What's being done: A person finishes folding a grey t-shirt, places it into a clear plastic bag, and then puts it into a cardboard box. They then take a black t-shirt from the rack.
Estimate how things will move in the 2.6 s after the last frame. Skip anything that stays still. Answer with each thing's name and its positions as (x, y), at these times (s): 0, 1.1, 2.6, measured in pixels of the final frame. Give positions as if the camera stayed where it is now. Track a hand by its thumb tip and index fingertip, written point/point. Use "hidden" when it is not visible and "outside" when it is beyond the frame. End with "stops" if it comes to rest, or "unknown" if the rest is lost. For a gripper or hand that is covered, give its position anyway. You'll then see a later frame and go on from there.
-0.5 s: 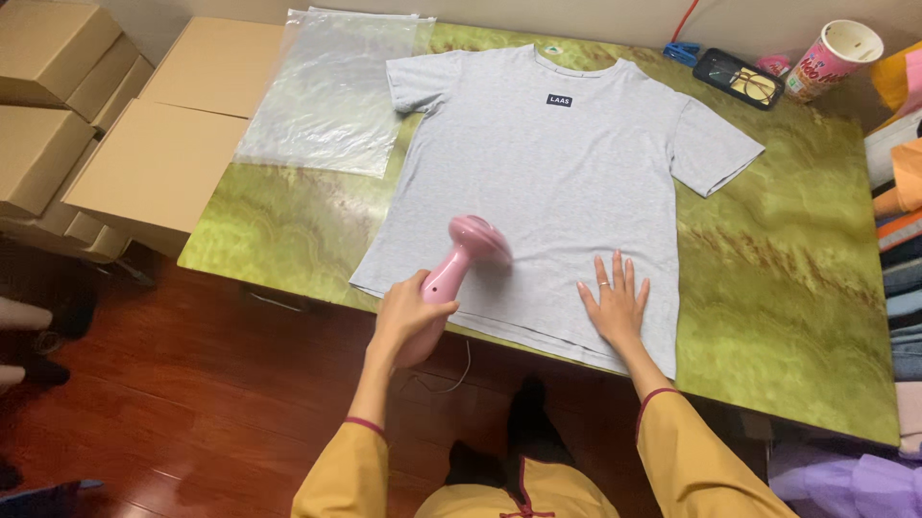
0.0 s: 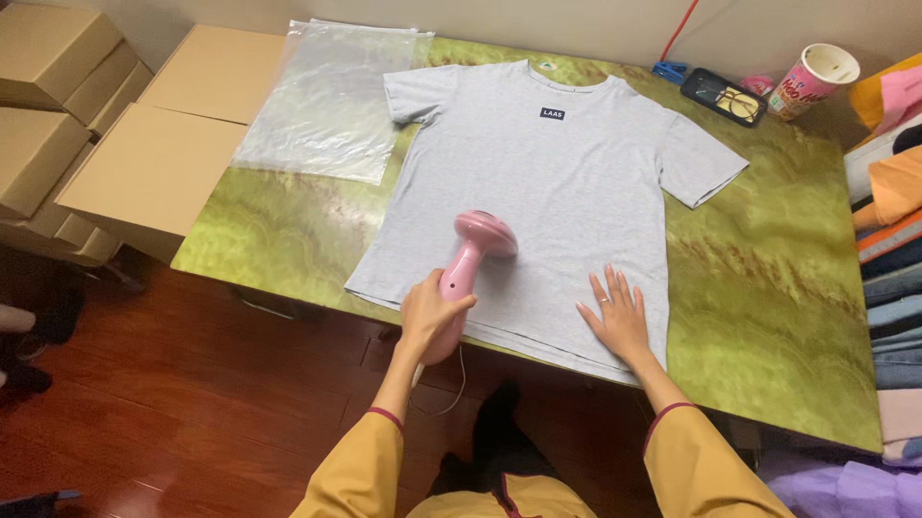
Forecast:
pink handheld garment steamer: (462, 269) (443, 309) (379, 327)
left hand: (479, 300)/(451, 279) (460, 340)/(433, 313) (387, 364)/(369, 331)
right hand: (579, 307)/(591, 276) (600, 319)/(612, 286) (583, 304)/(602, 278)

